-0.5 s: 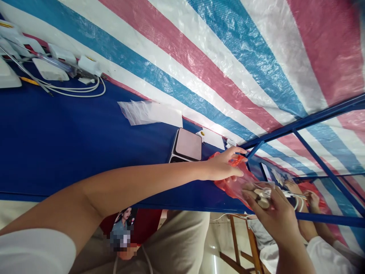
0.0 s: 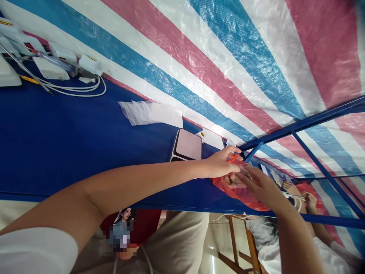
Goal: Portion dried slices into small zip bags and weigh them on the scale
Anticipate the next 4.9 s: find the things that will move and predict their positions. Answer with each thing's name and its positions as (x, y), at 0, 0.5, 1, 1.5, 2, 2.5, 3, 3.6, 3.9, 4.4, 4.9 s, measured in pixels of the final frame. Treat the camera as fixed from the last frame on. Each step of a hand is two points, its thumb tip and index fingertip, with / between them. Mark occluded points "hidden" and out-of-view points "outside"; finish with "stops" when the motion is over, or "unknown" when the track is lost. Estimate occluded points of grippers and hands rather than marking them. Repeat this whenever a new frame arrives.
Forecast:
red plastic bag: (240, 186) (240, 189) (241, 189) (241, 189) (230, 187) (240, 187) stops
small clear zip bag: (242, 180) (238, 178) (242, 176) (253, 171) (229, 180) (196, 193) (120, 146) (119, 146) stops
small clear zip bag: (244, 181) (240, 180) (243, 178) (255, 173) (233, 183) (200, 199) (181, 195) (179, 201) stops
left hand: (240, 173)/(242, 154) (238, 172)/(240, 154) (237, 171)/(239, 155) (238, 171)/(238, 156) (263, 176)/(252, 157) (191, 187)/(186, 182) (117, 142)/(111, 125) (130, 148)/(123, 125) (134, 144)/(129, 129) (140, 150)/(132, 129) (150, 149)/(152, 135)
right hand: (238, 174)/(236, 169) (243, 173)/(243, 170) (250, 171)/(251, 171) (268, 164)/(270, 165) unknown

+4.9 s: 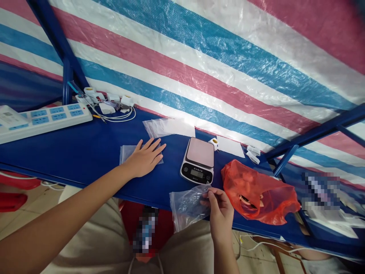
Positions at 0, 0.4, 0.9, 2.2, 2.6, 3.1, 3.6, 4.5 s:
small clear zip bag: (141, 155) (135, 153) (128, 151) (112, 144) stops
small clear zip bag: (190, 206) (190, 206) (189, 207) (150, 163) (148, 168) stops
right hand: (211, 190)/(209, 191) (210, 190)/(209, 191) (211, 191)/(208, 190) (141, 158)/(141, 150) (144, 157)/(149, 144) (150, 151)/(157, 140) (147, 155)/(151, 143) (151, 151)/(158, 140)

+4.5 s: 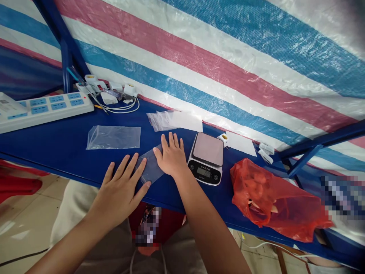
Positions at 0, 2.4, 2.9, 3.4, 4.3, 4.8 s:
small clear zip bag: (149, 167) (143, 171) (139, 172) (132, 176) (141, 166) (117, 137)
left hand: (149, 184)/(146, 159) (121, 185)/(129, 200) (133, 192)/(129, 195) (124, 201)/(119, 209) (120, 173)/(112, 174) (94, 136)/(86, 138)
right hand: (154, 146)/(163, 135) (175, 137)/(186, 151) stops

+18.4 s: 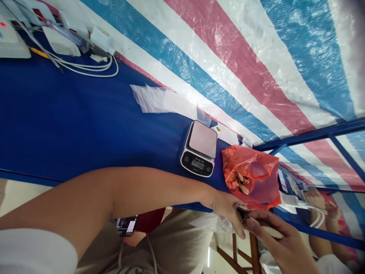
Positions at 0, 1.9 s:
small clear zip bag: (214, 222) (212, 230)
dried slices: (244, 215) (256, 233)
left hand: (241, 246)/(251, 228) (235, 256)/(244, 236)

